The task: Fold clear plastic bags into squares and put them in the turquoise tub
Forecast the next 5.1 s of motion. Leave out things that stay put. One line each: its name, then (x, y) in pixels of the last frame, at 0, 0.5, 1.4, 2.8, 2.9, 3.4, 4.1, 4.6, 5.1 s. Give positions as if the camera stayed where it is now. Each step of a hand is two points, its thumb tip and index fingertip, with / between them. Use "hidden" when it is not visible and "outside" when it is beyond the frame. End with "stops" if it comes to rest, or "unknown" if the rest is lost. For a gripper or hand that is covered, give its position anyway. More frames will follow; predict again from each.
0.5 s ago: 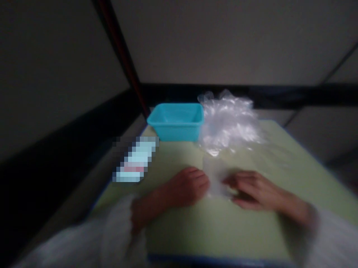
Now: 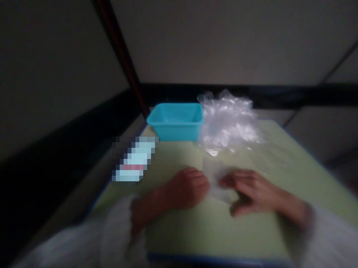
folded clear plastic bag: (216, 181) (218, 177) (213, 176) (215, 178) (214, 178) (216, 177) (217, 175) (221, 170) (222, 172)
left hand: (205, 190)/(204, 192) (207, 183)/(205, 190) (205, 179)/(204, 153) (212, 196)/(215, 171) (213, 197)/(215, 171) (212, 198)/(215, 170) (208, 185)/(213, 169) (209, 171)/(206, 175) (211, 173)/(206, 174)
right hand: (233, 217)/(222, 188) (228, 188)/(227, 189) (214, 195)/(210, 166) (214, 205)/(214, 168) (213, 205)/(213, 168) (219, 202)/(216, 171) (231, 185)/(225, 186) (231, 171)/(230, 162) (228, 170)/(223, 168)

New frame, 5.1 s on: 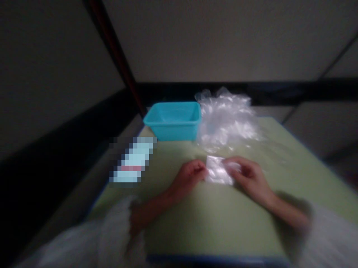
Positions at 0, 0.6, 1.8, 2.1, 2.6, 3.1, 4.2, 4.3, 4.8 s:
folded clear plastic bag: (221, 170) (219, 175) (218, 173) (218, 171) (219, 171) (220, 169) (196, 162) (197, 164) (199, 160)
left hand: (210, 172)/(205, 174) (210, 175)/(215, 174) (211, 178)/(214, 161) (212, 183)/(212, 159) (212, 184)/(211, 158) (212, 181)/(209, 150) (171, 133)/(168, 129) (171, 133)/(168, 130) (168, 132)/(164, 134)
right hand: (227, 169)/(222, 166) (223, 174)/(218, 172) (225, 175)/(218, 159) (223, 178)/(216, 164) (223, 182)/(217, 163) (223, 178)/(219, 162) (200, 172)/(199, 161) (200, 173)/(199, 162) (203, 166)/(201, 157)

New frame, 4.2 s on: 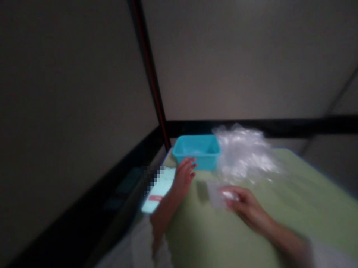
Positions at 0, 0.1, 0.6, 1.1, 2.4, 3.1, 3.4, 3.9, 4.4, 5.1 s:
folded clear plastic bag: (220, 194) (221, 196) (224, 192) (235, 157) (227, 167) (228, 173) (228, 176) (230, 178) (227, 176) (227, 179)
turquoise plastic tub: (197, 152) (197, 153) (198, 147) (222, 160) (247, 185) stops
left hand: (194, 163)/(191, 159) (194, 163)/(191, 160) (193, 162)/(189, 164) (210, 176)/(205, 174) (227, 192)/(227, 192) stops
right hand: (226, 205)/(223, 192) (226, 206)/(223, 193) (229, 199)/(225, 189) (244, 161)/(236, 155) (235, 168)/(231, 172) (251, 201)/(233, 193) (252, 206)/(238, 200) (254, 210)/(250, 215) (252, 209)/(243, 213) (256, 193)/(245, 194)

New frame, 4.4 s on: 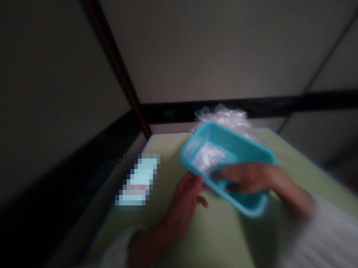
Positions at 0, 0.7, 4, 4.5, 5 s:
folded clear plastic bag: (209, 159) (209, 162) (181, 144) stops
turquoise plastic tub: (228, 168) (226, 168) (180, 143) stops
unfolded clear plastic bag: hidden hidden (233, 148) (223, 173) (228, 202)
left hand: (207, 176)/(207, 175) (206, 175)/(205, 174) (194, 180)/(196, 176) (194, 176)/(196, 162) (206, 184)/(205, 172)
right hand: (231, 188)/(223, 192) (236, 172)/(227, 174) (239, 164)/(232, 162) (218, 209)/(217, 213) (231, 177)/(225, 170)

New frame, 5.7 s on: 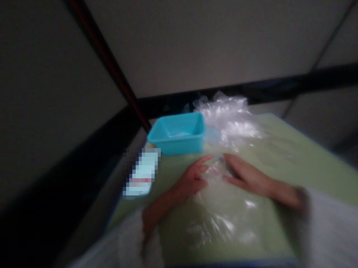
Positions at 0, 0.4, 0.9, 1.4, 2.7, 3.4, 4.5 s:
unfolded clear plastic bag: (224, 203) (223, 204) (223, 206) (223, 206) (218, 205) (211, 179) (205, 175)
left hand: (212, 188)/(214, 157) (214, 182)/(214, 168) (214, 179)/(203, 178) (207, 172)/(197, 172) (205, 182)/(207, 166) (232, 220)/(238, 197) (228, 204)/(224, 210)
right hand: (225, 180)/(219, 160) (226, 179)/(219, 161) (226, 180)/(219, 160) (226, 180)/(219, 160) (235, 175)/(218, 166) (232, 168)/(227, 161) (250, 144)/(246, 133)

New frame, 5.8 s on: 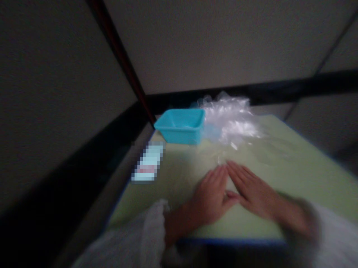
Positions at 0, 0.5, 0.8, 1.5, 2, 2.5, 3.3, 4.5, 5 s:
unfolded clear plastic bag: (219, 179) (215, 182) (217, 186) (215, 189) (218, 190) (216, 190) (212, 191) (208, 192) (206, 193)
left hand: (238, 201)/(229, 173) (202, 191)/(199, 172) (205, 204)/(204, 178) (195, 194)/(193, 172) (235, 177)/(223, 159) (203, 179)/(199, 163) (199, 185)/(193, 164) (185, 177)/(181, 164) (189, 174)/(184, 157)
right hand: (227, 196)/(224, 168) (228, 193)/(226, 166) (233, 208)/(235, 179) (228, 173)/(221, 156) (229, 174)/(220, 159) (229, 171)/(222, 155) (206, 163)/(199, 150) (207, 161)/(200, 150) (214, 180)/(208, 155)

